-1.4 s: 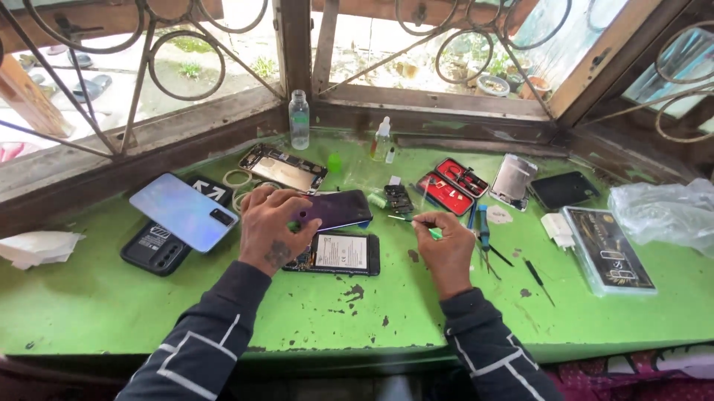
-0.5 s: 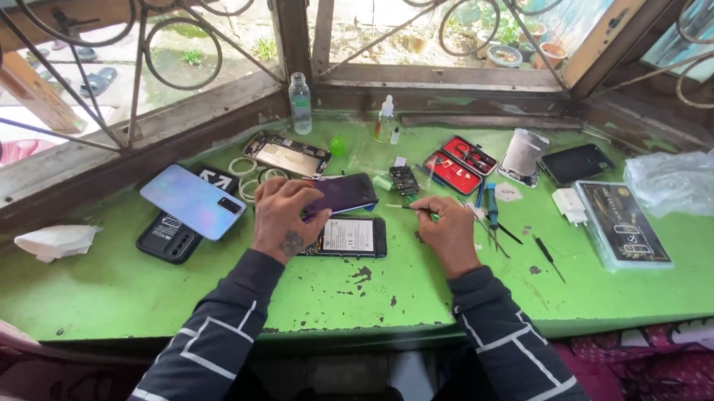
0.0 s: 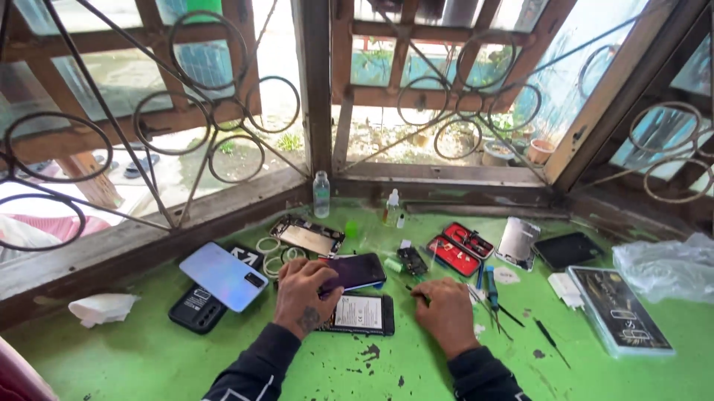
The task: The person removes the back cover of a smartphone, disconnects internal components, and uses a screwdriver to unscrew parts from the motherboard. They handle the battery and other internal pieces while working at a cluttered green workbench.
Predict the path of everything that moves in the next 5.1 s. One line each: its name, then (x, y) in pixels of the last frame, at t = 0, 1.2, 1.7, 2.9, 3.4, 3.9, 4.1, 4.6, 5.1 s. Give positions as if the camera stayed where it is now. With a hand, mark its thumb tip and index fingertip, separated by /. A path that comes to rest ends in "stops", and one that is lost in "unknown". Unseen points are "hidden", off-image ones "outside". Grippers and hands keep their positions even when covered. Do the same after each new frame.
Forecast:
purple phone back cover: (348, 272) (347, 274) (348, 274) (355, 271) (357, 258) (299, 235) (297, 238) (288, 244) (288, 244)
left hand: (341, 291)/(334, 278) (333, 287)/(329, 273) (333, 286)/(330, 271) (353, 288)/(353, 267) (354, 279)/(356, 251) (300, 252)/(293, 228) (298, 253)/(292, 237) (349, 287)/(353, 277) (395, 294)/(398, 283)
right hand: (417, 298)/(415, 291) (423, 294)/(417, 293) (423, 297)/(417, 292) (419, 300)/(411, 296) (419, 297)/(411, 293) (419, 297)/(410, 295) (419, 298)/(410, 295) (426, 285)/(420, 285) (411, 290)/(405, 285)

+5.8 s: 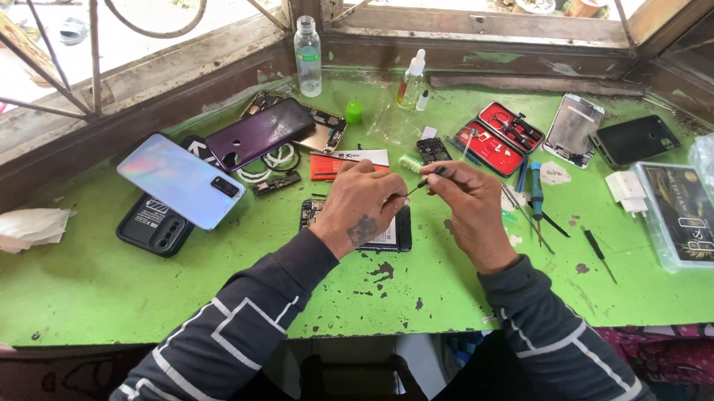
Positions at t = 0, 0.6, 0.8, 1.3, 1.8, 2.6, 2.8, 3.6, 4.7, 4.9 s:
small green and black precision screwdriver: (425, 182) (427, 186) (430, 185) (423, 191) (423, 190) (420, 195) stops
left hand: (402, 200)/(397, 198) (404, 231)/(401, 204) (402, 235)/(399, 205) (402, 236)/(397, 210) (401, 235)/(397, 208) (405, 241)/(398, 212) (403, 241)/(398, 210) (402, 243)/(396, 213) (403, 241)/(400, 220) (409, 235)/(396, 223)
right hand: (431, 178)/(424, 168) (425, 182)/(422, 173) (432, 179)/(431, 164) (422, 185)/(423, 172) (423, 185)/(423, 173) (419, 190)/(416, 170) (419, 190)/(416, 171) (414, 192)/(408, 177) (422, 190)/(415, 169) (416, 194)/(411, 169)

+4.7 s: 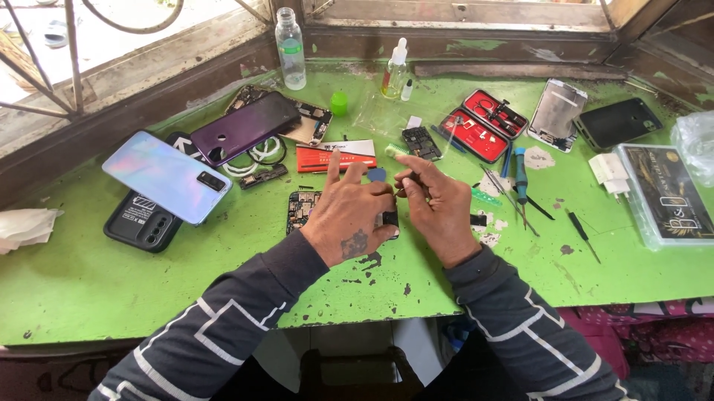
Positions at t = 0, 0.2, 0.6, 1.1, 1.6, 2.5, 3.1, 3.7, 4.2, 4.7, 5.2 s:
small green and black precision screwdriver: (404, 187) (402, 185) (402, 181) (407, 179) (405, 184) (502, 116) (497, 116) (417, 200) (414, 199) (407, 203) (407, 204)
left hand: (392, 230)/(388, 210) (397, 224)/(385, 213) (388, 212)/(384, 205) (388, 207)/(391, 199) (403, 232)/(386, 209) (405, 233)/(389, 206) (403, 235)/(390, 209) (392, 235)/(391, 204) stops
right hand: (409, 179)/(400, 158) (403, 183)/(396, 158) (403, 182)/(398, 156) (409, 181)/(402, 156) (410, 181)/(402, 158) (501, 124)/(505, 99) (500, 122)/(504, 96) (413, 204)/(416, 178) (411, 201)/(412, 178) (404, 205)/(399, 182) (405, 206)/(398, 184)

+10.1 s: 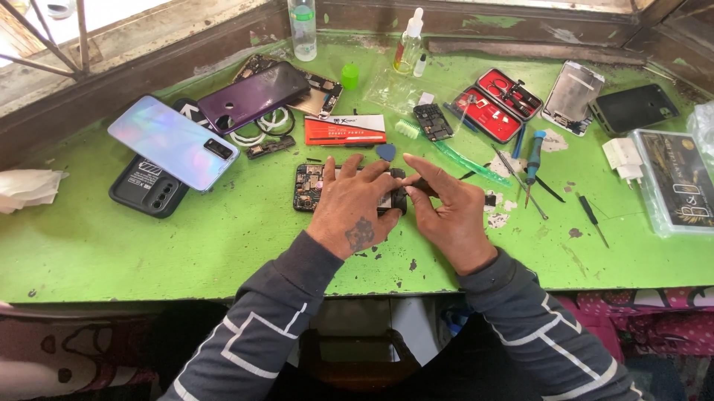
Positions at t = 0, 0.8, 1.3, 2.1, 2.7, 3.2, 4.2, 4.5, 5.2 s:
small green and black precision screwdriver: (412, 183) (459, 157) (521, 96) (514, 94) (440, 179) (427, 195) (409, 193) stops
right hand: (411, 188)/(406, 155) (459, 159)/(457, 137) (522, 98)/(525, 80) (512, 101)/(511, 79) (437, 180)/(440, 156) (421, 197)/(423, 178) (413, 202)/(404, 178) stops

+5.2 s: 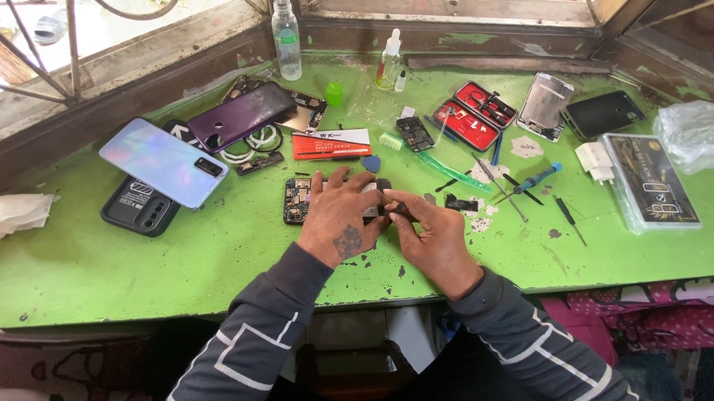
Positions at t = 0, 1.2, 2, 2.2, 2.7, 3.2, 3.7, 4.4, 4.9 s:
small green and black precision screwdriver: (389, 205) (491, 106) (476, 114) (475, 111) (415, 200) (397, 209) (398, 207) (394, 203) (392, 207)
left hand: (382, 221)/(383, 206) (378, 221)/(385, 205) (379, 222)/(385, 205) (378, 222)/(385, 206) (373, 215)/(386, 207) (373, 207)/(383, 203) (377, 210)/(382, 205) stops
right hand: (397, 215)/(386, 191) (490, 113)/(494, 88) (478, 121)/(470, 99) (479, 116)/(470, 98) (409, 204)/(406, 185) (394, 211)/(389, 194) (395, 210)/(390, 192) (392, 211)/(386, 185) (387, 210)/(386, 201)

